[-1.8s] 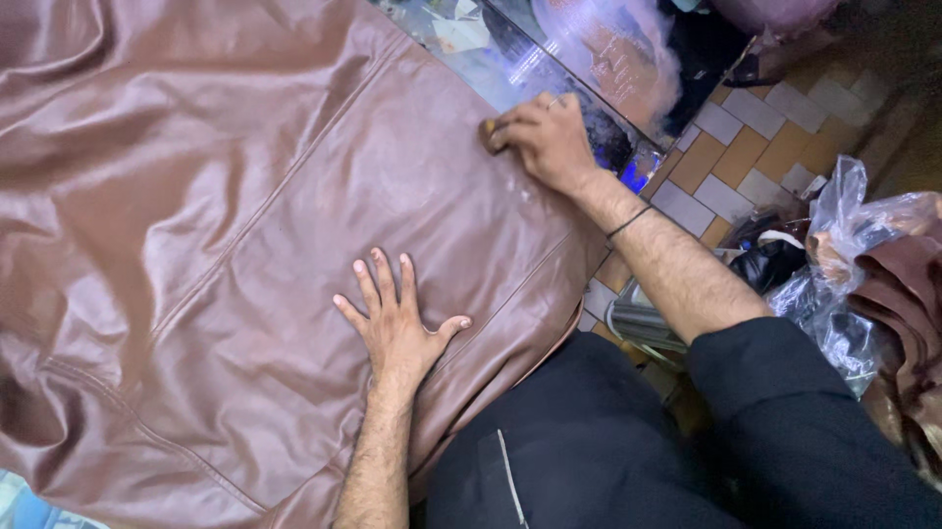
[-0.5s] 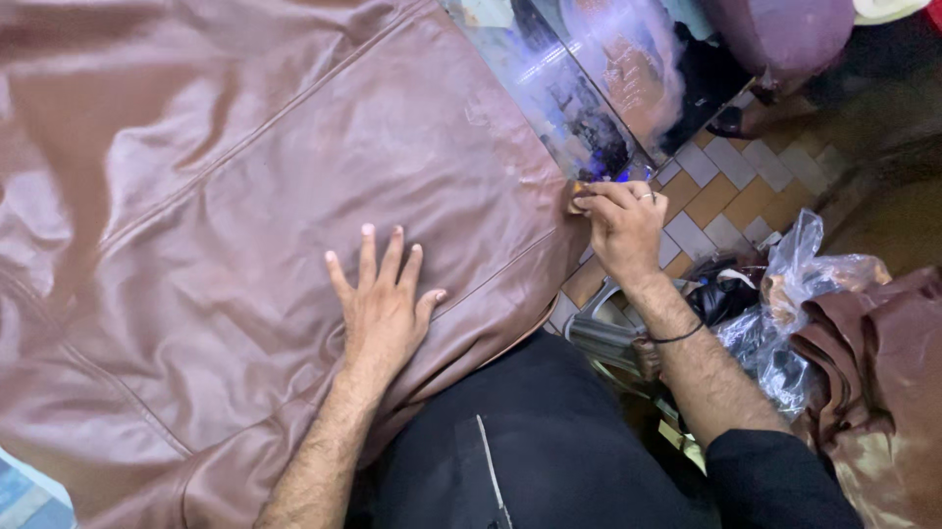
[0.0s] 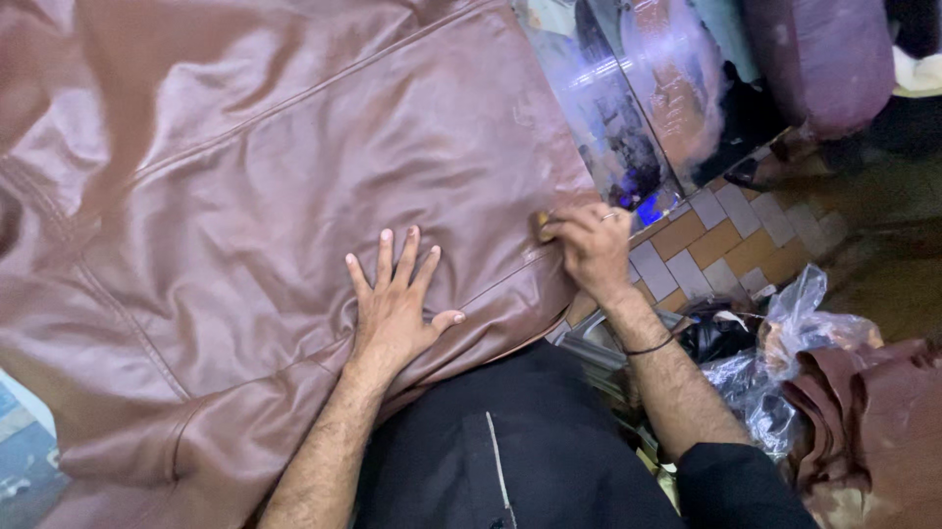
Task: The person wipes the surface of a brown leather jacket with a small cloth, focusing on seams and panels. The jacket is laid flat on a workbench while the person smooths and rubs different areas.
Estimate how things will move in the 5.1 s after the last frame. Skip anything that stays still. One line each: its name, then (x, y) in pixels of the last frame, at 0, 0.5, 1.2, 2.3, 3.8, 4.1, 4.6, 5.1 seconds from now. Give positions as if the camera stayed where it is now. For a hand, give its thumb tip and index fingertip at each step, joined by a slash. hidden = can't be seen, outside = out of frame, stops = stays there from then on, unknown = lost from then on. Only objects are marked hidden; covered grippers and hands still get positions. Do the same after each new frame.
small brown-stained yellow sponge pad: (543, 226) (523, 250) (529, 227) (523, 176) (494, 181) (492, 235) (500, 225) (534, 277)
left hand: (462, 322)/(434, 251) (465, 326)/(429, 246) (469, 325)/(433, 246) (497, 332)/(448, 246) (502, 339)/(452, 254) (505, 333)/(453, 253) (498, 341)/(455, 250) (484, 323)/(463, 248)
right hand: (554, 241)/(538, 241) (550, 260)/(533, 254) (568, 212)/(551, 215) (552, 169)/(531, 172) (525, 198)/(502, 203) (524, 227)/(501, 235) (523, 250)/(499, 259) (571, 274)/(555, 266)

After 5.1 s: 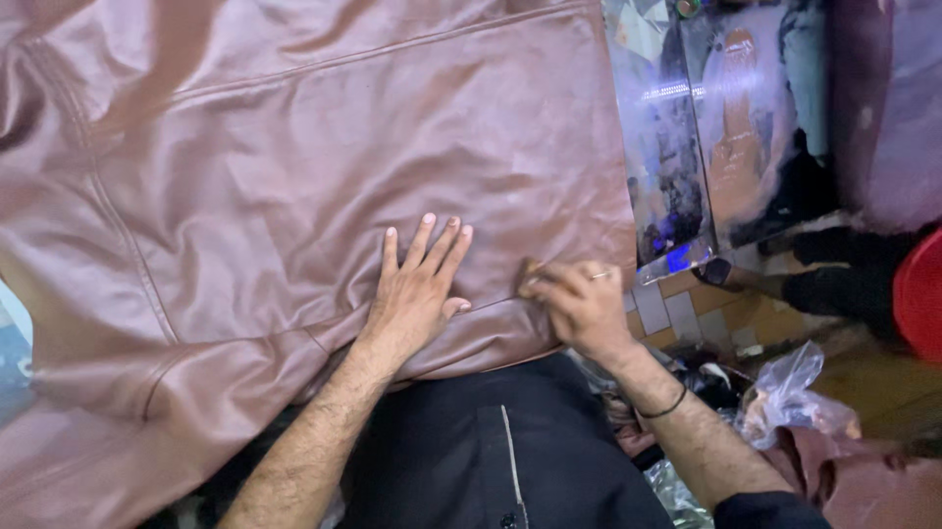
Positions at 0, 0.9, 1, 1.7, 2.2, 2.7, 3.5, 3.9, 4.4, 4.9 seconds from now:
small brown-stained yellow sponge pad: (528, 278) (647, 231) (616, 231) (626, 144) (633, 178) (528, 145) (679, 197) (751, 148) (732, 181) (761, 194)
left hand: (468, 312)/(465, 232) (472, 307)/(459, 223) (472, 306)/(460, 223) (476, 303)/(463, 221) (452, 229)/(459, 178) (442, 219)/(430, 160) (439, 207)/(431, 149) (399, 229)/(385, 169) (384, 241)/(368, 189) (386, 245)/(375, 196)
right hand: (566, 283)/(552, 272) (624, 245)/(622, 235) (607, 250)/(604, 240) (624, 175)/(616, 162) (627, 200)/(623, 188) (576, 139)/(560, 136) (683, 213)/(690, 200) (763, 163)/(770, 149) (766, 180)/(750, 172) (785, 184)/(769, 182)

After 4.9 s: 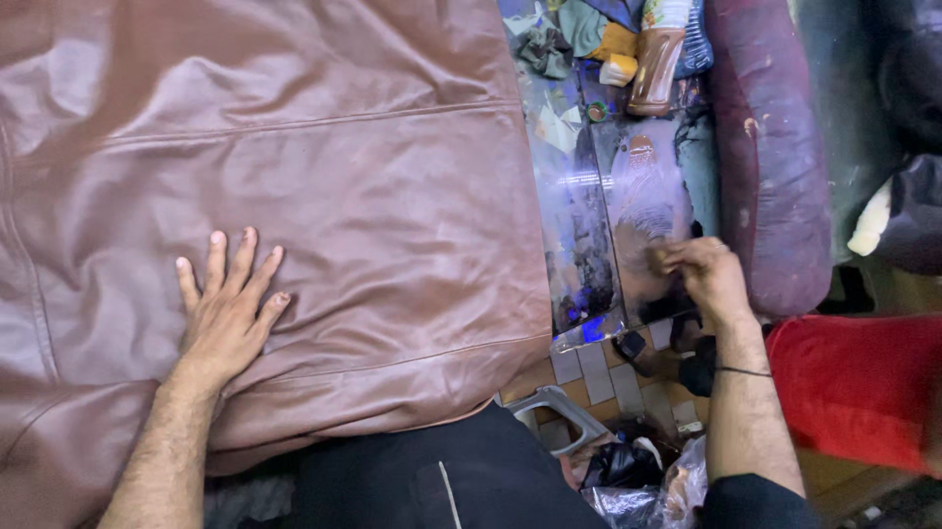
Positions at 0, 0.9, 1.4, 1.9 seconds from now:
small brown-stained yellow sponge pad: (658, 260) (644, 265) (640, 258) (580, 270)
left hand: (286, 299)/(278, 251) (308, 290)/(295, 236) (303, 294)/(293, 233) (277, 294)/(275, 226)
right hand: (678, 253)/(663, 250) (674, 265)/(671, 246) (649, 261)/(656, 247) (581, 276)/(601, 264)

